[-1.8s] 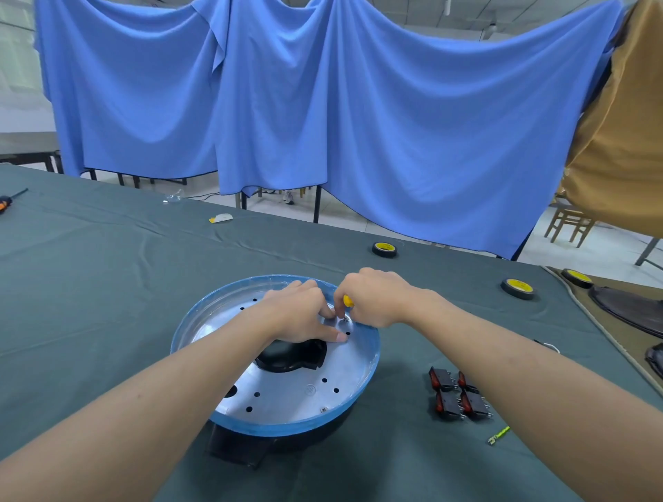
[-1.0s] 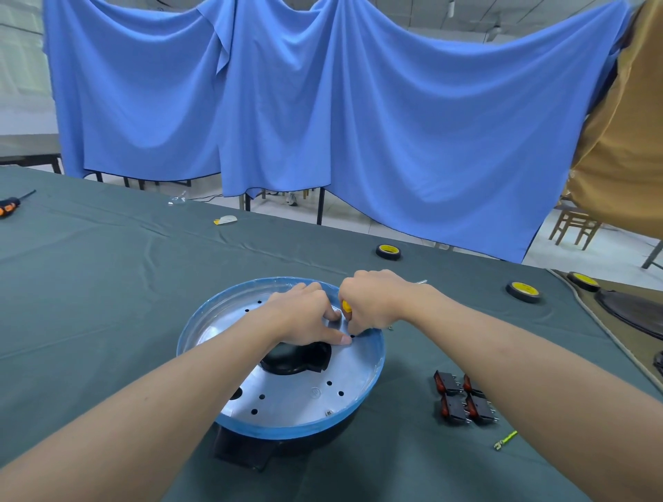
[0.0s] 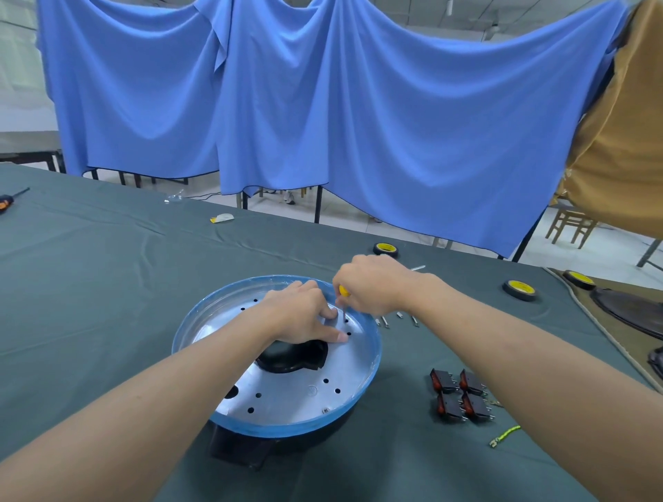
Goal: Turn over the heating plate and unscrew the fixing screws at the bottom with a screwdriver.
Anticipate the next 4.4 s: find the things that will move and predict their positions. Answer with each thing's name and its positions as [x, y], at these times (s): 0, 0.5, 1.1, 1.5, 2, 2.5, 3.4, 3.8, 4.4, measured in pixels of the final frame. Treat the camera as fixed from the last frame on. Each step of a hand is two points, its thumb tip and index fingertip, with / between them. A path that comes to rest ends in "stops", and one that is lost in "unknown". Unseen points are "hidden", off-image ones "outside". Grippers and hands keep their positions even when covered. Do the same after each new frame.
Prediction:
round blue-rimmed metal heating plate: [277, 355] [276, 355] [274, 354] [274, 353] [273, 352] [254, 332] [252, 357] stops
yellow-handled screwdriver: [345, 291] [395, 272] [407, 326] [416, 317] [372, 311] [375, 317] [381, 327] [399, 289] [357, 258]
long silver screw: [342, 315] [378, 292] [395, 323] [406, 344] stops
left hand: [348, 335]/[319, 331] [349, 336]/[320, 331] [348, 335]/[314, 330] [348, 334]/[314, 332] [328, 314]/[320, 293] [305, 276]/[298, 288] [300, 324]/[282, 325] [293, 339]/[286, 330] [286, 340]/[279, 321]
right hand: [332, 297]/[338, 291] [378, 286]/[390, 288] [394, 346]/[405, 341] [392, 324]/[405, 337] [373, 331]/[381, 325] [345, 272]/[344, 276] [359, 335]/[366, 328] [381, 263]/[377, 259] [345, 230]/[358, 239]

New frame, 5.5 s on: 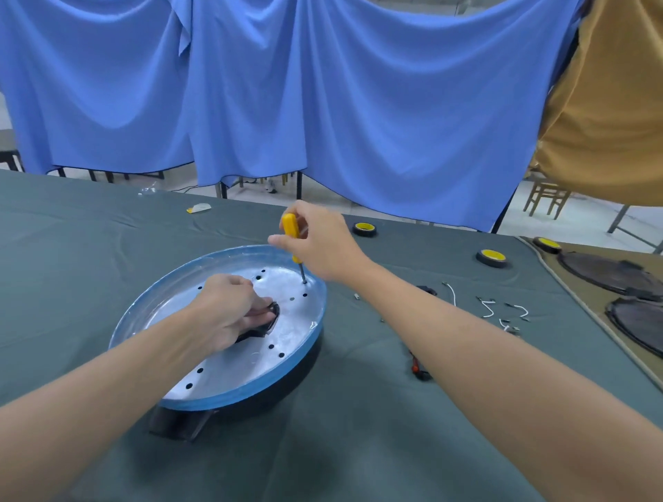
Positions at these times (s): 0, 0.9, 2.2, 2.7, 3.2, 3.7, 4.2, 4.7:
round blue-rimmed metal heating plate: [219, 328] [222, 333] [214, 332] [220, 337] [218, 336] [219, 334] [226, 339] [227, 338]
yellow-handled screwdriver: [295, 248] [309, 280] [306, 268] [313, 281] stops
short silver screw: [305, 283] [313, 300] [312, 291] [317, 302] [314, 301] [318, 299] [315, 309] [322, 305]
left hand: [264, 309]/[257, 290] [273, 317]/[263, 299] [269, 313]/[244, 296] [272, 321]/[253, 302] [273, 319]/[250, 301] [272, 315]/[249, 300] [316, 318]/[258, 349] [320, 352]/[252, 356]
right hand: [270, 235]/[289, 234] [286, 255]/[310, 251] [298, 238]/[309, 234] [309, 257]/[318, 255] [302, 260]/[316, 258] [317, 249]/[313, 251] [303, 275]/[313, 265] [300, 259]/[317, 255]

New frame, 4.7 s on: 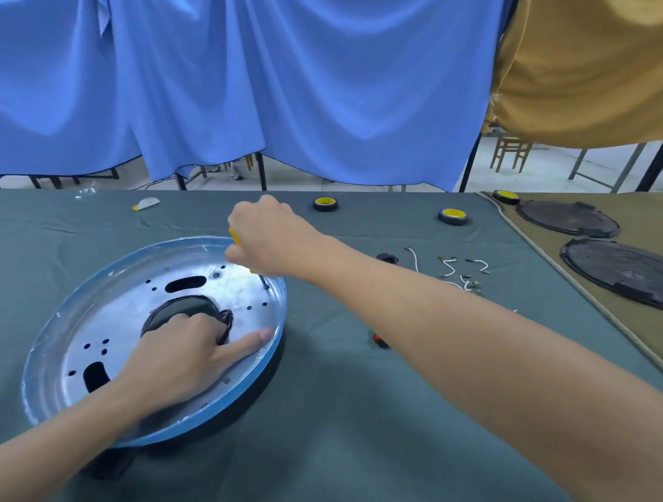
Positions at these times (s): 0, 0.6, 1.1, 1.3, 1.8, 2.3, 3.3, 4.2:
round blue-rimmed metal heating plate: [157, 340] [140, 339] [140, 341] [138, 340] [142, 341] [138, 336] [151, 321] [163, 317]
yellow-handled screwdriver: [252, 266] [220, 241] [215, 237] [207, 232] [231, 256] [185, 163] [272, 336] [327, 261]
short silver screw: [266, 288] [248, 270] [249, 271] [250, 271] [289, 279] [323, 286] stops
left hand: [265, 336]/[193, 353] [244, 331]/[174, 349] [243, 331]/[174, 352] [245, 333]/[173, 354] [252, 338]/[179, 356] [247, 325]/[179, 346] [245, 297]/[191, 326] [247, 300]/[199, 304]
right hand: [237, 242]/[250, 235] [218, 241]/[227, 227] [215, 230]/[222, 215] [206, 225]/[212, 215] [249, 252]/[242, 246] [166, 151]/[200, 143] [266, 366]/[258, 357] [331, 277]/[335, 281]

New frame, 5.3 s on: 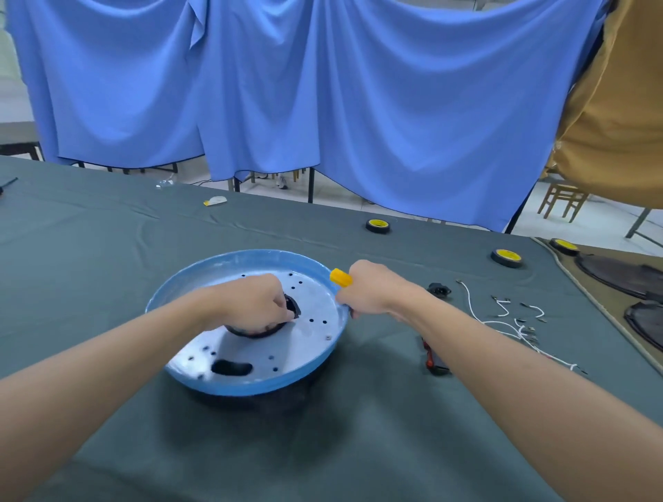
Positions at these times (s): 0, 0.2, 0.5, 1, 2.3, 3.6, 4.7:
round blue-rimmed metal heating plate: [249, 322] [265, 344] [266, 328] stops
yellow-handled screwdriver: [343, 278] [344, 272] [360, 273] [369, 222] [346, 247] [341, 251] [350, 257]
left hand: [288, 311]/[264, 323] [303, 311]/[293, 335] [298, 294]/[284, 307] [323, 314]/[324, 279] [334, 316]/[334, 292] [335, 314]/[324, 298] [334, 315]/[333, 293]
right hand: [348, 297]/[355, 302] [331, 281]/[356, 285] [366, 299]/[375, 311] [351, 179]/[348, 221] [344, 228]/[355, 234] [336, 248]/[335, 254] [346, 257]/[360, 256]

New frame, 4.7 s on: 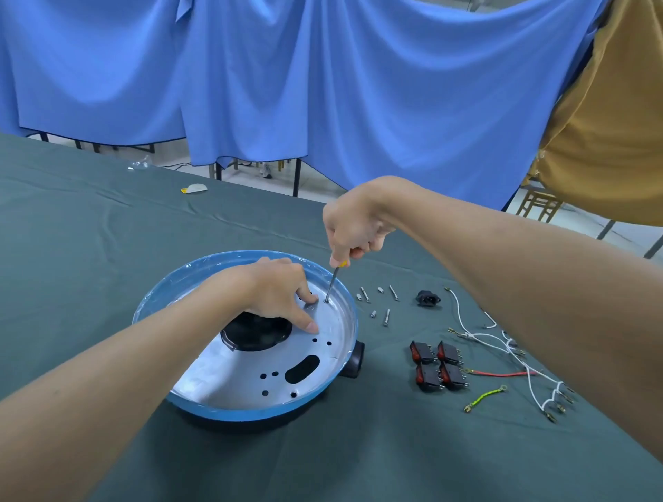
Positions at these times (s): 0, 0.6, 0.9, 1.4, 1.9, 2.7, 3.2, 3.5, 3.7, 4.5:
yellow-handled screwdriver: [342, 264] [350, 256] [348, 251] [338, 252] [335, 256] [345, 258] [341, 262] [337, 255] [337, 259] [342, 262]
left hand: [323, 325]/[320, 299] [322, 329]/[323, 300] [321, 331]/[321, 300] [321, 329]/[322, 298] [320, 328]/[321, 298] [320, 319]/[301, 299] [320, 319]/[298, 303] [322, 317]/[299, 303] [322, 319]/[294, 310] [321, 318]/[289, 310]
right hand: [338, 263]/[354, 264] [335, 188]/[362, 213] [341, 185]/[340, 213] [322, 189]/[327, 227] [318, 249]/[343, 245] [330, 255]/[354, 251] [326, 258]/[345, 253] [336, 264]/[333, 258] [306, 256]/[345, 256] [329, 255]/[357, 259]

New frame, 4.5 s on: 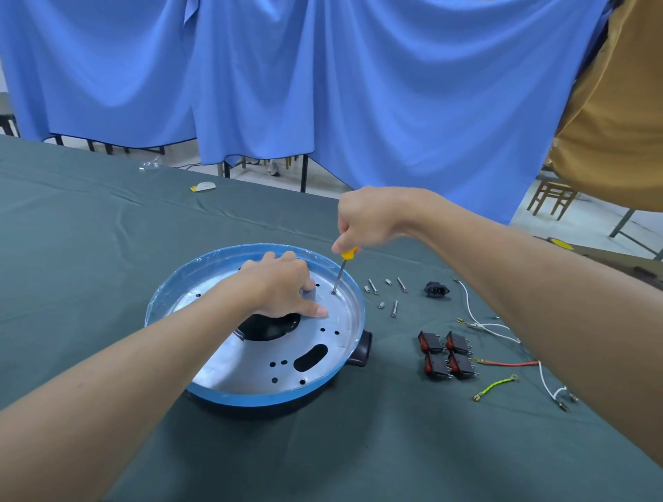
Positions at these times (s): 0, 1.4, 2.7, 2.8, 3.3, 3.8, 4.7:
left hand: [329, 309]/[298, 302] [331, 309]/[330, 294] [332, 310]/[328, 298] [332, 309]/[331, 295] [331, 309]/[331, 293] [330, 308]/[324, 296] [332, 306]/[325, 284]
right hand: [336, 247]/[363, 250] [327, 232]/[360, 247] [336, 267]/[362, 264] [344, 251]/[373, 256] [341, 252]/[364, 241] [344, 265]/[367, 257] [343, 254]/[350, 248]

